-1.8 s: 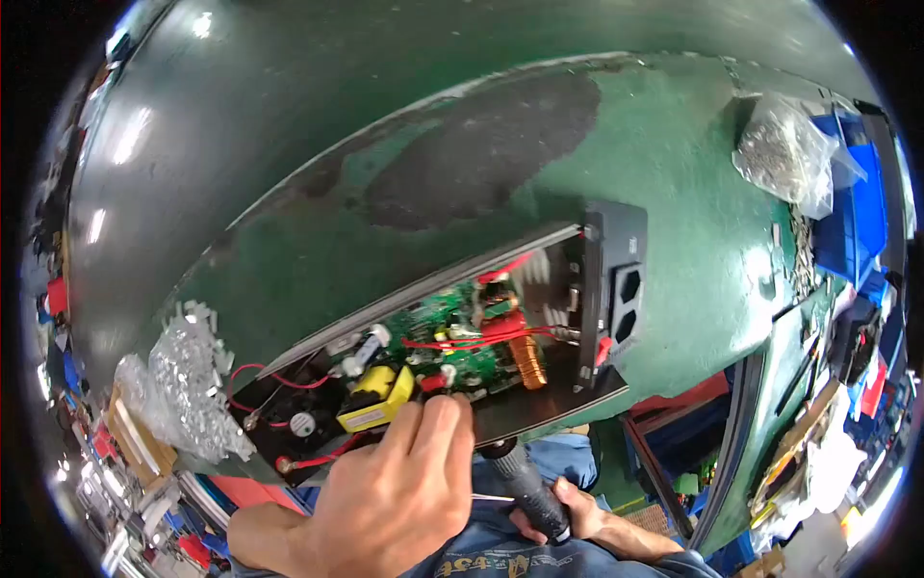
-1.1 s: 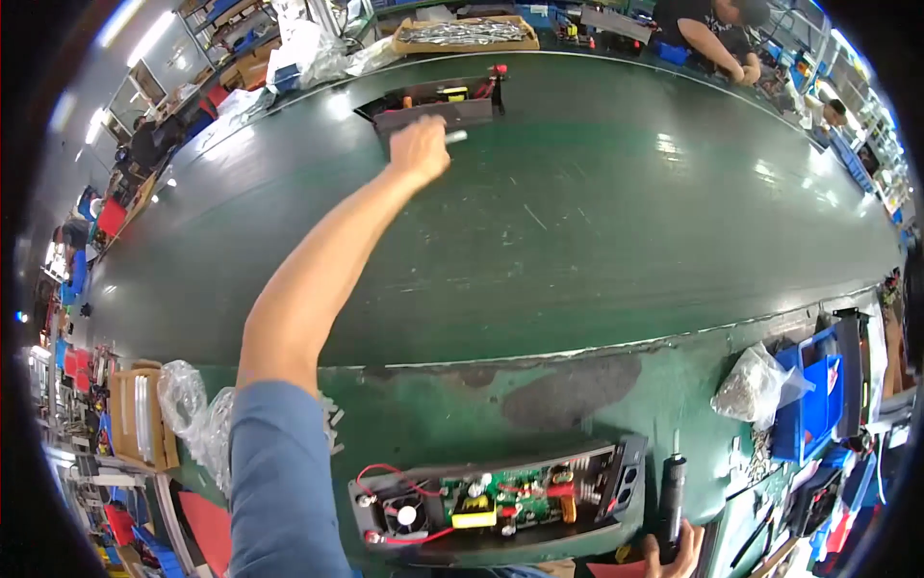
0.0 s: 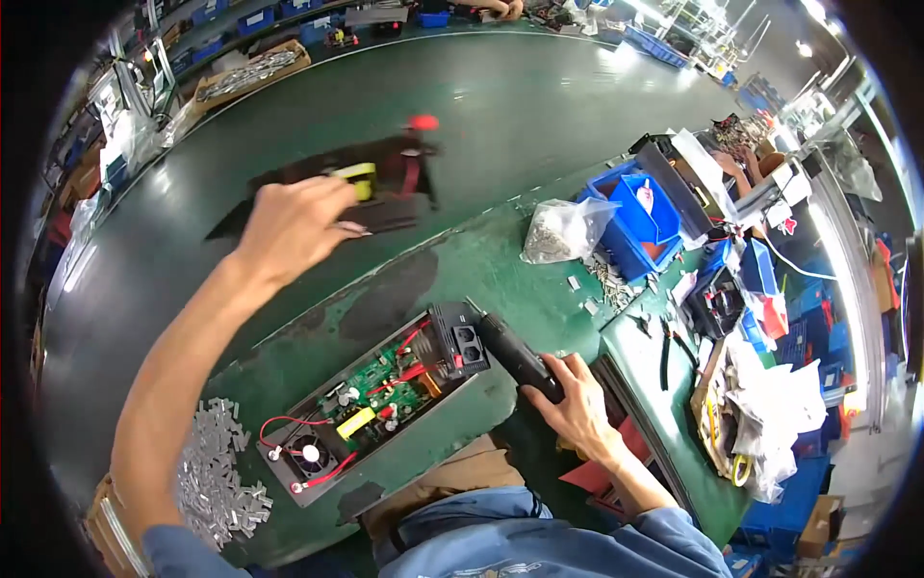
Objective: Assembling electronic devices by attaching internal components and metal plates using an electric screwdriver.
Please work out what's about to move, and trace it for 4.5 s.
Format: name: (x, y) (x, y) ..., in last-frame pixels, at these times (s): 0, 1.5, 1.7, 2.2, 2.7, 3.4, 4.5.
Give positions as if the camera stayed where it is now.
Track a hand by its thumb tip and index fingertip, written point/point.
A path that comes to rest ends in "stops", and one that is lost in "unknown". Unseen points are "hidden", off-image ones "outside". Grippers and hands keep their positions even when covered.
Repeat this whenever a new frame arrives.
open black inverter chassis with circuit board: (375, 405) (380, 400) (376, 398) (373, 378) (377, 401) stops
open black inverter chassis with circuit board: (346, 191) (424, 251) stops
black electric screwdriver: (517, 357) (526, 343) (526, 343) (526, 343) (526, 343) (526, 343) (544, 382)
metal tweezers: (351, 230) (310, 414) (324, 461) (387, 441) (293, 556) (344, 447) (377, 456)
small metal plate: hidden hidden hidden hidden hidden (421, 424) (391, 403)
left hand: (351, 237)/(339, 205) (314, 429)/(304, 441) (338, 453)/(317, 443) (388, 446)/(364, 453) (266, 545)/(306, 530) (365, 448)/(350, 431) (385, 438)/(375, 429)
right hand: (527, 392)/(539, 358) (511, 453)/(514, 446) (482, 439)/(492, 402) (345, 349)/(327, 334) (246, 432)/(242, 429) (433, 424)/(419, 414) (546, 430)/(555, 387)

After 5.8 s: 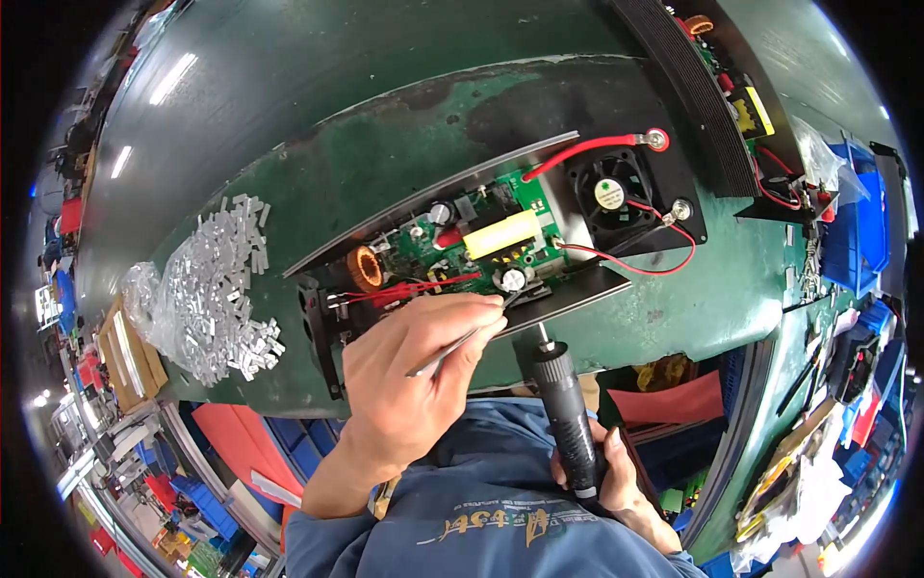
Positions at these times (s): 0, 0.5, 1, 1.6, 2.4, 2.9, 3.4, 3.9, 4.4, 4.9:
open black inverter chassis with circuit board: (491, 246) (491, 246) (492, 244) (350, 16) outside stops
open black inverter chassis with circuit board: (718, 101) (718, 101) (718, 101) (718, 101) (720, 93) (586, 175) (467, 282) (499, 272) (495, 262) (498, 269)
black electric screwdriver: (566, 416) (567, 416) (562, 418) (595, 405) (594, 411) (711, 383) (722, 223) (733, 229) stops
metal tweezers: (459, 342) (473, 376) (501, 387) (338, 92) hidden hidden (478, 214) (442, 250) (460, 247) (341, 279)
left hand: (490, 325)/(480, 309) (460, 357)/(453, 323) (483, 340)/(501, 306) (346, 73)/(331, 63) (698, 72)/(649, 112) (508, 128)/(448, 165) (430, 220)/(388, 206) (409, 254)/(428, 215) (423, 238)/(437, 202) (303, 242)/(312, 212)
right hand: (610, 434)/(548, 431) (565, 466)/(558, 443) (600, 433)/(541, 426) (627, 427)/(586, 409) (616, 442)/(584, 407) (710, 415)/(686, 381) (717, 280)/(747, 247) (696, 295)/(718, 273) (672, 293)/(688, 272) (748, 301)/(771, 281)

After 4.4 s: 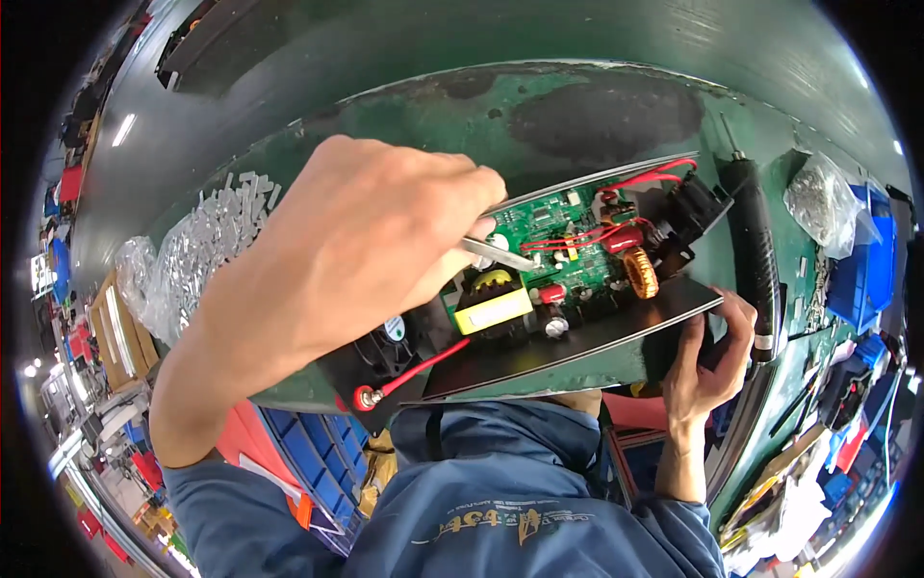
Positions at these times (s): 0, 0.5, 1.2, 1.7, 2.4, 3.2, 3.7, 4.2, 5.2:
black electric screwdriver: (755, 253) (755, 253) (755, 253) (755, 253) (755, 253) (755, 253) (755, 253) (755, 253) (543, 434)
metal tweezers: (494, 253) (352, 274) (256, 294) (300, 314) (485, 384) (476, 382) (476, 374) (456, 374) (446, 389)
small metal plate: hidden hidden hidden hidden (607, 361) (591, 380) (588, 372) (530, 351) (504, 336)
left hand: (453, 239)/(472, 201) (320, 238)/(334, 204) (254, 296)/(240, 283) (171, 373)/(202, 322) (509, 402)/(513, 362) (510, 403)/(502, 358) (509, 393)/(502, 349) (478, 372)/(473, 360) (477, 364)/(472, 354)
right hand: (692, 313)/(710, 295) (760, 327)/(784, 311) (840, 257)/(844, 246) (831, 219)/(831, 216) (618, 369)/(612, 351) (592, 372)/(585, 353) (585, 366)/(582, 345) (774, 333)/(793, 315) (571, 472)/(557, 436)

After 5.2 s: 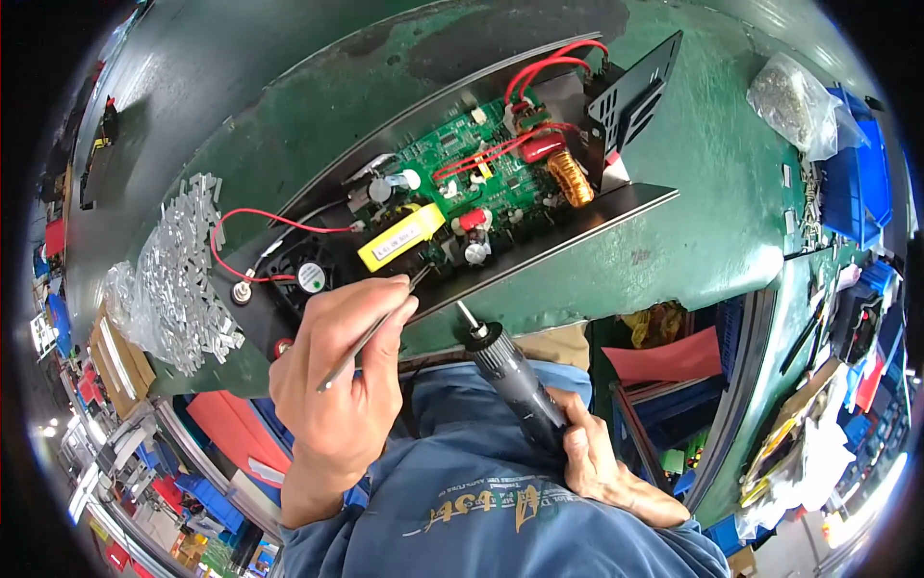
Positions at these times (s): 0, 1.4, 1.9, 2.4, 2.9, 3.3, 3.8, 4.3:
metal tweezers: (368, 335) (384, 337) (378, 342) (312, 485) (456, 369) (454, 379) (446, 380) (419, 369)
left hand: (403, 307)/(387, 293) (412, 310)/(396, 295) (412, 314)/(393, 299) (386, 367)/(355, 342) (408, 339)/(425, 287) (410, 332)/(429, 289) (410, 328)/(426, 285) (397, 428)/(369, 309)
right hand: (555, 430)/(539, 392) (579, 406)/(517, 417) (581, 406)/(508, 415) (581, 413)/(519, 414) (566, 412)/(516, 408) (556, 392)/(481, 421) (555, 395)/(492, 431) (577, 409)/(520, 399)

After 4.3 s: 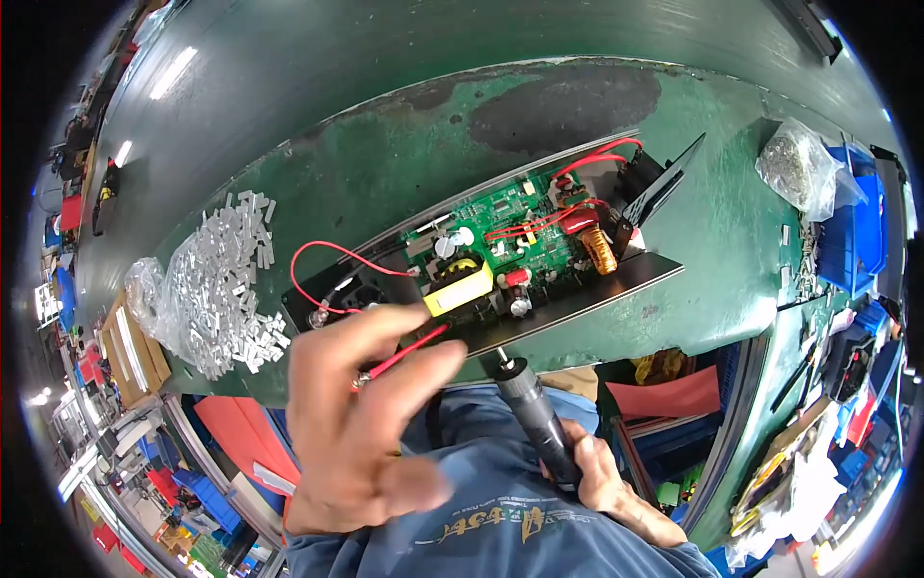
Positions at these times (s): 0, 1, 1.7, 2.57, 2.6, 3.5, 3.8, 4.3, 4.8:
open black inverter chassis with circuit board: (491, 257) (491, 257) (491, 257) (516, 229) (514, 231) (493, 242) stops
black electric screwdriver: (539, 422) (536, 424) (743, 325) (761, 241) stops
metal tweezers: (460, 397) (413, 372) hidden (333, 313) (328, 308) hidden hidden (375, 342) (444, 328)
small metal plate: hidden hidden hidden hidden hidden hidden (243, 210) (514, 330) (521, 311)
left hand: (466, 442)/(436, 348) (447, 355)/(434, 337) (245, 406)/(258, 374) (336, 326)/(329, 324) (326, 326)/(321, 324) (319, 335)/(324, 320) (247, 349)/(268, 324) (394, 354)/(385, 312) (469, 333)/(457, 313)
right hand: (585, 437)/(533, 427) (577, 433)/(527, 436) (731, 368)/(738, 334) (628, 276)/(617, 270) (626, 280)/(612, 270) (299, 200)/(286, 195) (255, 217)/(242, 210) (541, 317)/(522, 292) (733, 290)/(760, 261)

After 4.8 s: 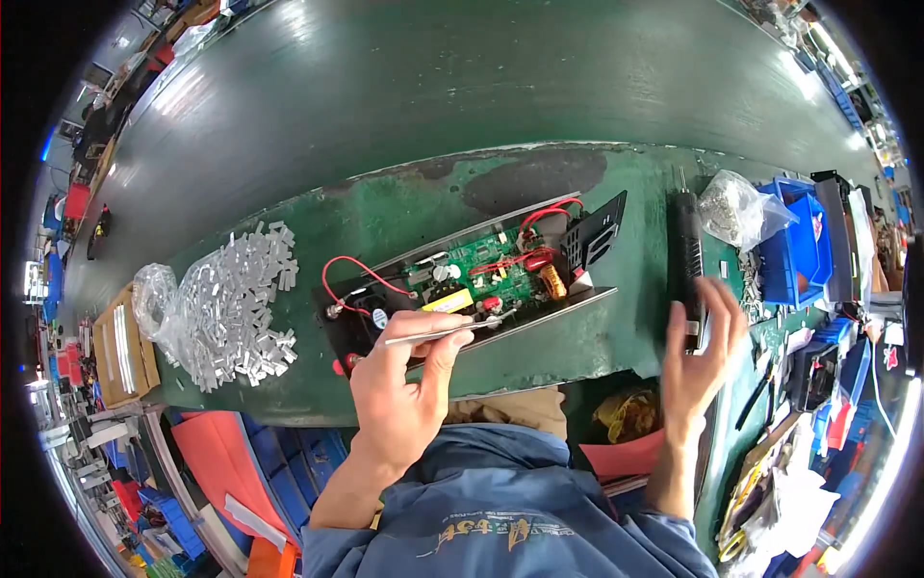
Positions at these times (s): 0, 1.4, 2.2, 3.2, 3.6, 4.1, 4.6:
black electric screwdriver: (690, 263) (553, 417) (558, 425) (557, 422) (575, 428) (688, 300) (642, 268)
metal tweezers: (436, 332) (491, 322) (499, 340) (531, 368) (400, 362) (281, 349) (291, 321)
small metal plate: (492, 321) (528, 301) (534, 299) hidden hidden hidden hidden
left hand: (454, 337)/(446, 322) (500, 318)/(502, 304) (506, 329)/(509, 315) (501, 350)/(510, 318) (500, 352)/(505, 327) (286, 344)/(276, 333) (290, 319)/(285, 308)
right hand: (669, 311)/(687, 281) (595, 438)/(547, 443) (569, 462)/(539, 453) (593, 436)/(541, 443) (605, 432)/(546, 446) (683, 342)/(695, 325) (600, 317)/(614, 280)

